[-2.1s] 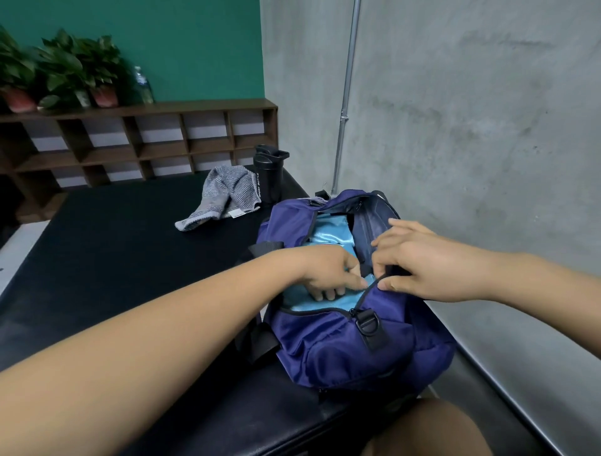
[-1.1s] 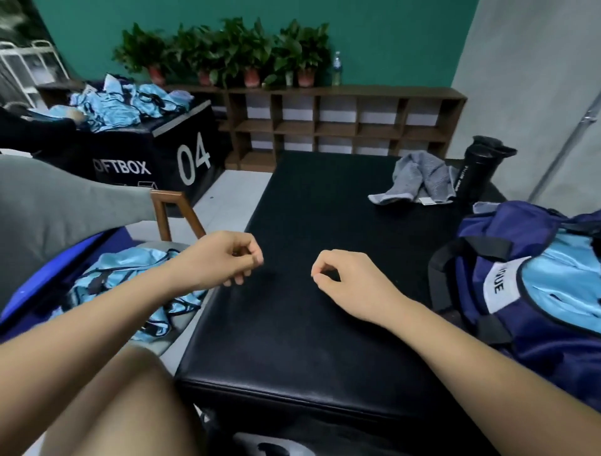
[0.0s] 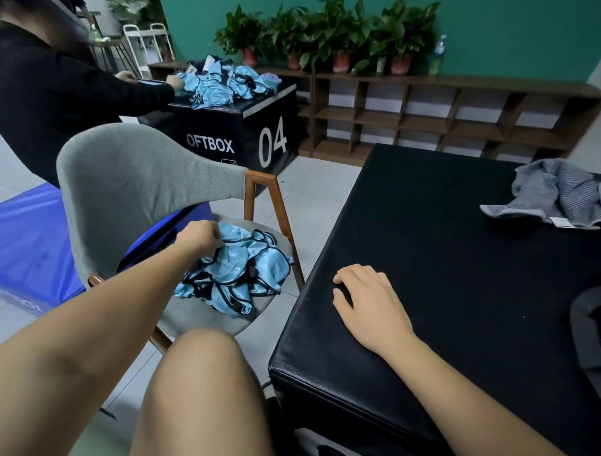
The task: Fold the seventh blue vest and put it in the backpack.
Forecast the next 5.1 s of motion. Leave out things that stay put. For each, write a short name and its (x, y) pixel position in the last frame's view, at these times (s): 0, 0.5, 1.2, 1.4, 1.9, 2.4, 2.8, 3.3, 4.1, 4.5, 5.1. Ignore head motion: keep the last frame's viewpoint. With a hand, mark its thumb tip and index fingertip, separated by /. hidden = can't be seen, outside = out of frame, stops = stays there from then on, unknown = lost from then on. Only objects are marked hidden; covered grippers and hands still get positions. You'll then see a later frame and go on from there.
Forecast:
light blue vest with black trim: (230, 249) (194, 219) (199, 166) (265, 193) (524, 275) outside (550, 399) outside outside outside outside
left hand: (220, 243)/(216, 241) (184, 163)/(178, 165) outside outside outside outside unknown
right hand: (340, 289)/(337, 284) (339, 288)/(336, 283) (335, 237)/(335, 228) (365, 206)/(384, 189) outside unknown

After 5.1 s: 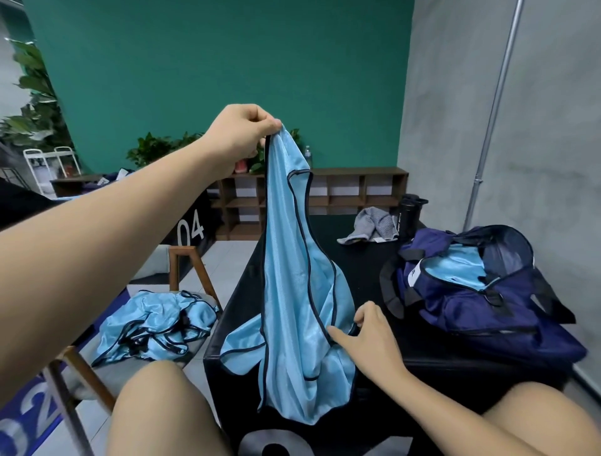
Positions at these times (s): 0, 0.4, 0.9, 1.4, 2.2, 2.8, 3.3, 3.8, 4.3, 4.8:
light blue vest with black trim: (296, 296) (299, 296) (296, 280) (296, 269) (294, 265) (291, 260) (296, 294) (296, 311) (301, 313) (301, 312)
left hand: (280, 122)/(273, 134) (274, 118)/(269, 128) (243, 122)/(241, 130) (215, 104)/(215, 115) (187, 85)/(188, 84) (180, 84)/(183, 93) (226, 178)/(226, 185) (242, 229)/(243, 232) (261, 241)/(256, 245) (256, 250)/(250, 256)
right hand: (329, 330)/(360, 326) (343, 329)/(358, 333) (401, 271)/(407, 268) (410, 204)/(416, 206) (408, 156)/(401, 146) (402, 100)/(403, 104) (362, 176)/(363, 172) (343, 224)/(343, 223) (345, 238)/(352, 231) (352, 250)/(361, 252)

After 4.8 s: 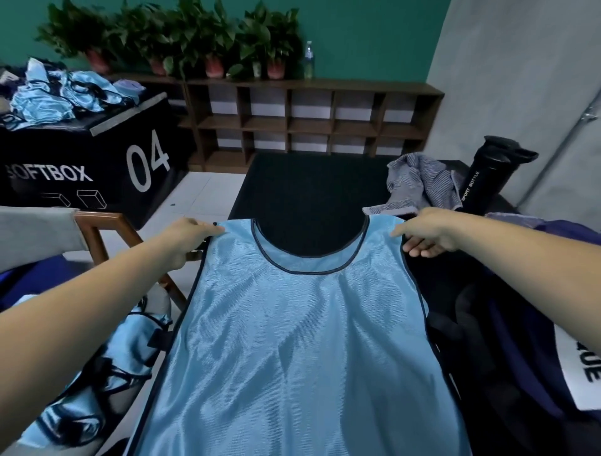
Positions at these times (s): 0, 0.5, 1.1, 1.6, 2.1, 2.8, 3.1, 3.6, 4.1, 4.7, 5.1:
light blue vest with black trim: (305, 348) (304, 327) (302, 309) (302, 323) (316, 359) (311, 378) (306, 370) (312, 327) (315, 300) (321, 323) (323, 326)
left hand: (228, 228)/(219, 235) (220, 204)/(220, 209) (231, 184)/(233, 177) (243, 208)/(239, 198) (318, 352)/(322, 332) outside outside (208, 296)/(222, 287) (233, 246)/(243, 241) (302, 402)/(300, 388) (350, 449)/(334, 417)
right hand: (394, 237)/(407, 240) (402, 203)/(403, 201) (397, 183)/(405, 181) (387, 187)/(394, 180) (383, 254)/(379, 251) outside outside (403, 305)/(410, 310) (398, 240)/(391, 243) (365, 422)/(376, 424) (353, 455)/(369, 451)

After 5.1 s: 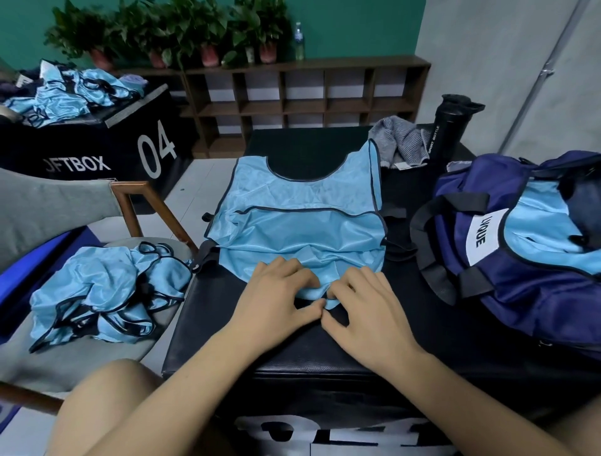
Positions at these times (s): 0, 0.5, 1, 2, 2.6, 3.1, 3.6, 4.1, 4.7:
light blue vest with black trim: (302, 228) (303, 230) (305, 243) (303, 244) (301, 254) (304, 258) (303, 257) (299, 265) (306, 263)
left hand: (323, 301)/(314, 288) (280, 281)/(283, 279) (266, 336)/(276, 308) (195, 299)/(207, 293) (187, 351)/(212, 346) (211, 248)/(219, 247) (256, 242)/(255, 215) (267, 354)/(276, 297) (244, 221)/(246, 219)
right hand: (326, 306)/(337, 304) (350, 303)/(351, 309) (414, 327)/(405, 320) (420, 334)/(413, 333) (434, 344)/(420, 343) (386, 240)/(390, 238) (346, 235)/(345, 210) (367, 355)/(352, 286) (371, 223)/(370, 206)

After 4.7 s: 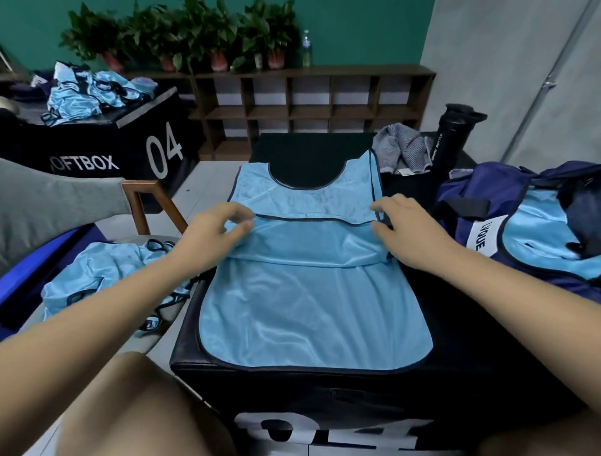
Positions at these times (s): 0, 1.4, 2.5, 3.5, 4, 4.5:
light blue vest with black trim: (310, 263) (311, 264) (311, 276) (303, 279) (302, 273) (305, 273)
left hand: (252, 221)/(254, 219) (235, 238)/(233, 218) (242, 358)/(245, 348) (206, 376)/(197, 371) (265, 304)/(271, 274) (274, 253)/(276, 251)
right hand: (374, 226)/(374, 210) (361, 222)/(359, 225) (442, 340)/(433, 342) (411, 384)/(422, 366) (363, 260)/(352, 247) (380, 218)/(381, 216)

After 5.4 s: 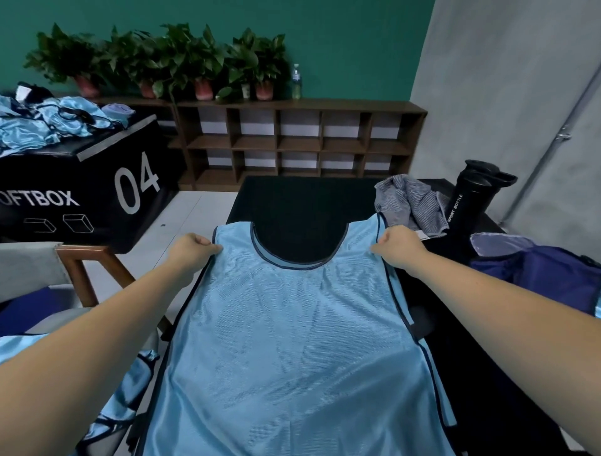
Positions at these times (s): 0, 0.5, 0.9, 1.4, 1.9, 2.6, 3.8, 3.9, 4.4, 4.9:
light blue vest with black trim: (299, 343) (301, 333) (301, 332) (297, 324) (293, 343) outside outside outside outside (323, 409)
left hand: (221, 249)/(208, 250) (230, 237)/(213, 230) (240, 226)/(236, 226) (231, 209)/(227, 210) (212, 195)/(202, 198) outside outside outside (157, 423)/(135, 434) (238, 299)/(229, 296)
right hand: (376, 250)/(388, 252) (384, 233)/(396, 233) (368, 223)/(368, 210) (368, 206)/(366, 203) (377, 198)/(379, 198) (459, 420)/(469, 433) outside outside outside outside

